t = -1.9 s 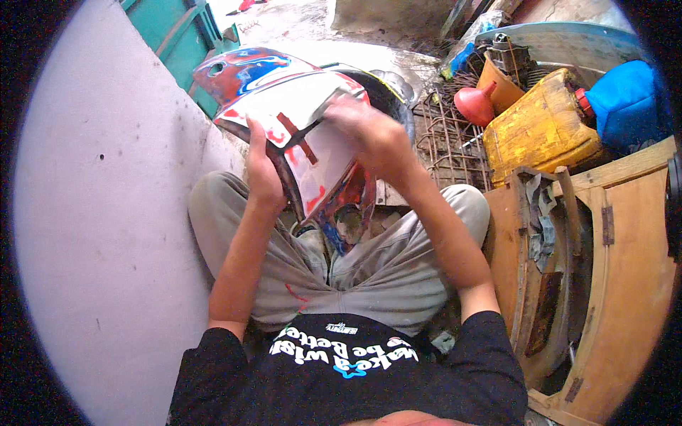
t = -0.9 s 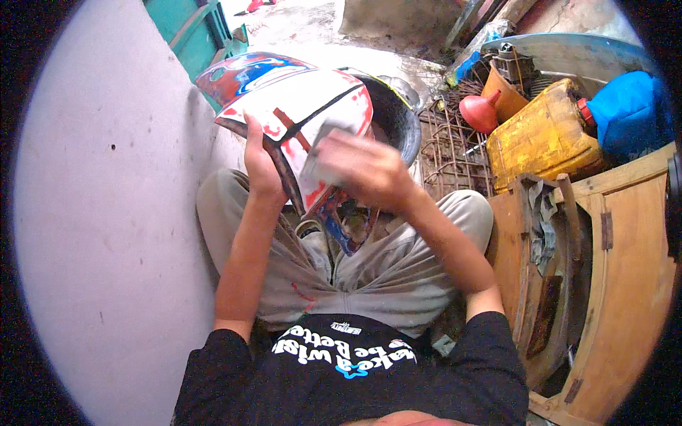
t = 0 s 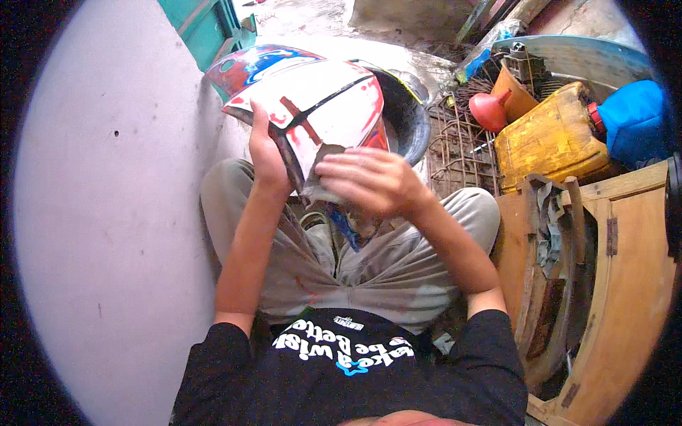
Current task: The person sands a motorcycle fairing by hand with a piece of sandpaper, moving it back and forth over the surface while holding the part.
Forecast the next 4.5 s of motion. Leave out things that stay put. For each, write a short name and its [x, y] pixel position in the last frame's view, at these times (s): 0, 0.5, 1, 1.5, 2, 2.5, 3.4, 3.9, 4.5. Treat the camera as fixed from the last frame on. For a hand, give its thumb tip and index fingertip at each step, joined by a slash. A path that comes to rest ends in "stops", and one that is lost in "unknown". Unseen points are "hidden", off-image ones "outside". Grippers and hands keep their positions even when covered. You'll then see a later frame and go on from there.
white, red and blue motorcycle fairing: [306, 102] [309, 103] [315, 105] [317, 107] [314, 103] [321, 104] [313, 103] stops
gray piece of sandpaper: [324, 174] [359, 108] [373, 88] [369, 87] [325, 113] [341, 111] [353, 108] [374, 95] [320, 140]
left hand: [250, 100]/[292, 84] [257, 101]/[293, 89] [266, 101]/[306, 89] [269, 105]/[306, 94] [276, 116]/[319, 105] [276, 109]/[321, 99] [259, 103]/[295, 89] [259, 101]/[295, 89] [266, 105]/[312, 95]
right hand: [344, 186]/[335, 180] [370, 134]/[354, 120] [388, 108]/[378, 89] [381, 111]/[372, 89] [342, 142]/[324, 121] [361, 135]/[343, 119] [367, 139]/[358, 119] [384, 115]/[377, 100] [343, 158]/[322, 144]

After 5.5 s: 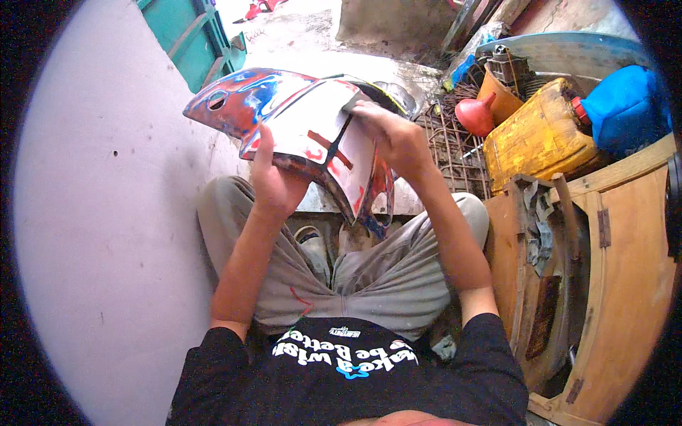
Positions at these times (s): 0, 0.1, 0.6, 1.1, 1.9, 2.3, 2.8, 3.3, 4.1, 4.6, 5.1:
white, red and blue motorcycle fairing: [306, 126] [308, 123] [292, 102] [292, 82] [260, 125] [262, 77] [313, 81] [302, 94] [305, 94] [308, 100] [301, 101]
gray piece of sandpaper: [355, 103] [359, 103] [308, 98] [345, 46] [283, 71] [301, 29] [332, 49] [314, 81] [322, 96] [350, 67] [318, 92]
left hand: [247, 127]/[298, 104] [269, 121]/[308, 107] [259, 117]/[306, 99] [259, 97]/[313, 69] [212, 136]/[269, 90] [219, 83]/[280, 49] [291, 76]/[326, 62] [275, 95]/[316, 76] [280, 109]/[324, 88] [272, 117]/[325, 97] [258, 130]/[320, 101]
right hand: [368, 129]/[358, 110] [367, 134]/[361, 113] [331, 117]/[308, 101] [353, 58]/[340, 33] [298, 83]/[283, 65] [317, 42]/[299, 22] [343, 65]/[332, 43] [330, 100]/[311, 70] [332, 120]/[313, 90] [361, 86]/[349, 64] [336, 114]/[318, 92]

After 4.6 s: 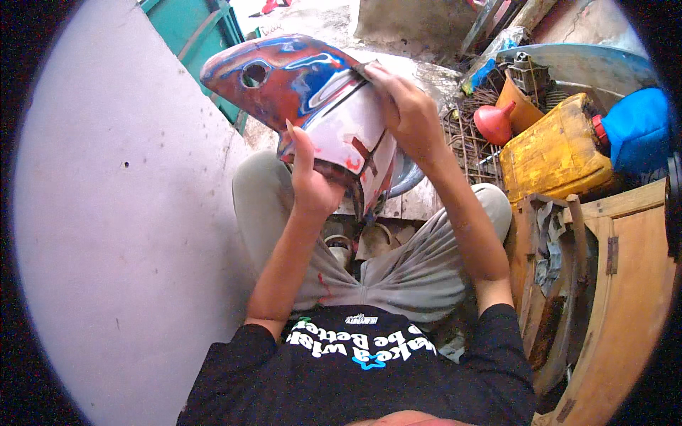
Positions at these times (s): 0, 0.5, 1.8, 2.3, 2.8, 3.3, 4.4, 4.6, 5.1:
gray piece of sandpaper: [368, 76] [334, 103] [369, 77] [361, 77] [331, 120] [337, 100] [376, 77] [341, 91] [331, 119]
left hand: [286, 129]/[341, 106] [271, 140]/[336, 112] [276, 146]/[345, 118] [283, 137]/[347, 111] [265, 146]/[330, 114] [276, 145]/[340, 116] [288, 145]/[350, 119] [281, 140]/[345, 113] [284, 147]/[344, 122]
right hand: [378, 96]/[366, 72] [352, 126]/[333, 104] [379, 102]/[369, 79] [375, 104]/[366, 83] [347, 137]/[333, 119] [359, 127]/[342, 104] [385, 94]/[378, 73] [364, 125]/[352, 100] [361, 127]/[345, 110]

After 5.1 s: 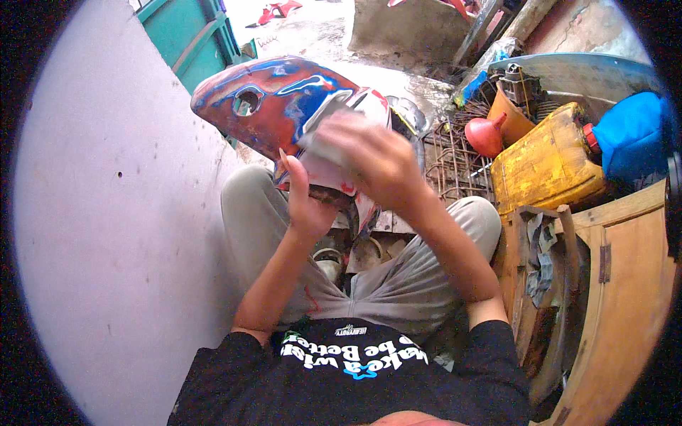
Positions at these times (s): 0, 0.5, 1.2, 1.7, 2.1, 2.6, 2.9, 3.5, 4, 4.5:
white, red and blue motorcycle fairing: [312, 130] [316, 129] [312, 129] [312, 132] [317, 129] [307, 130] [297, 132] [282, 139] [303, 126] [311, 125]
gray piece of sandpaper: [323, 131] [362, 88] [320, 145] [332, 119] [330, 134] [404, 90] [384, 115] [379, 92] [371, 62] [331, 100]
left hand: [275, 159]/[336, 134] [273, 159]/[338, 130] [272, 159]/[334, 131] [274, 165]/[336, 139] [274, 161]/[342, 135] [251, 157]/[301, 122] [236, 152]/[286, 118] [229, 171]/[277, 136] [256, 149]/[310, 123] [272, 141]/[328, 118]
right hand: [353, 139]/[337, 122] [363, 126]/[348, 105] [345, 154]/[329, 132] [357, 145]/[341, 123] [354, 151]/[338, 132] [409, 80]/[402, 83] [374, 112]/[376, 107] [342, 174]/[350, 167] [369, 67]/[369, 57] [351, 122]/[335, 104]

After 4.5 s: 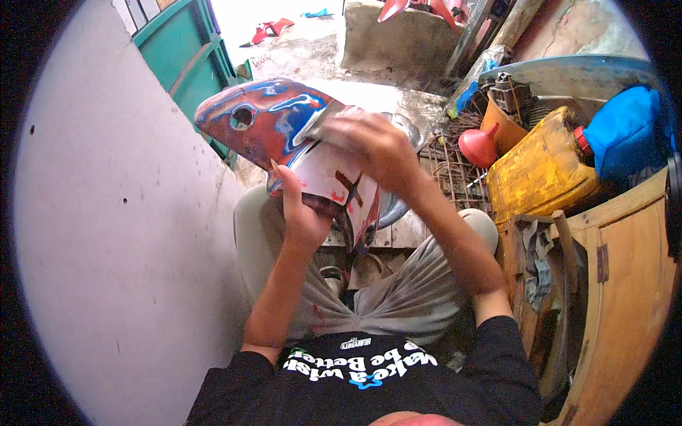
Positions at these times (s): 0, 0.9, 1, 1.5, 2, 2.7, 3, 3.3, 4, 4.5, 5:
white, red and blue motorcycle fairing: [307, 149] [320, 146] [320, 143] [322, 143] [325, 141] [317, 145] stops
gray piece of sandpaper: [325, 124] [338, 125] [338, 123] [352, 120] [363, 106] [332, 132] [337, 122] [326, 148] [353, 111] [326, 148] [342, 124]
left hand: [270, 165]/[323, 141] [292, 153]/[344, 133] [292, 152]/[345, 133] [297, 153]/[348, 134] [302, 151]/[355, 135] [289, 157]/[345, 134] [279, 162]/[339, 135] [274, 167]/[339, 141] [284, 163]/[347, 139] [278, 166]/[341, 141] [287, 163]/[345, 141]
right hand: [345, 144]/[329, 128] [352, 146]/[338, 124] [354, 146]/[336, 125] [359, 141]/[344, 121] [369, 127]/[362, 108] [351, 155]/[335, 138] [355, 150]/[341, 129] [345, 168]/[326, 149] [367, 133]/[353, 114] [343, 162]/[325, 145] [357, 148]/[344, 130]

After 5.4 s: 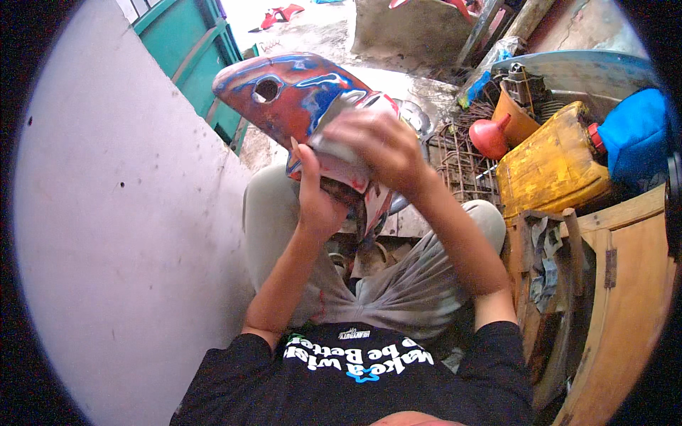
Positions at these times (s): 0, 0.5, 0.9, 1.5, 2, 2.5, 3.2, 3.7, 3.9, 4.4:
gray piece of sandpaper: [334, 127] [348, 107] [335, 125] [331, 128] [354, 101] [386, 90] [360, 106] [379, 98] [335, 126] [335, 115]
left hand: [277, 152]/[342, 128] [287, 147]/[350, 125] [286, 147]/[353, 125] [279, 156]/[344, 132] [291, 147]/[355, 128] [292, 147]/[353, 131] [289, 150]/[349, 131] [287, 145]/[354, 128] [277, 157]/[340, 134] [291, 152]/[349, 132]
right hand: [347, 146]/[333, 136] [363, 129]/[355, 114] [353, 143]/[339, 126] [349, 145]/[334, 130] [371, 121]/[362, 107] [387, 96]/[384, 86] [364, 120]/[361, 109] [381, 114]/[373, 99] [352, 137]/[338, 126] [350, 141]/[340, 131]

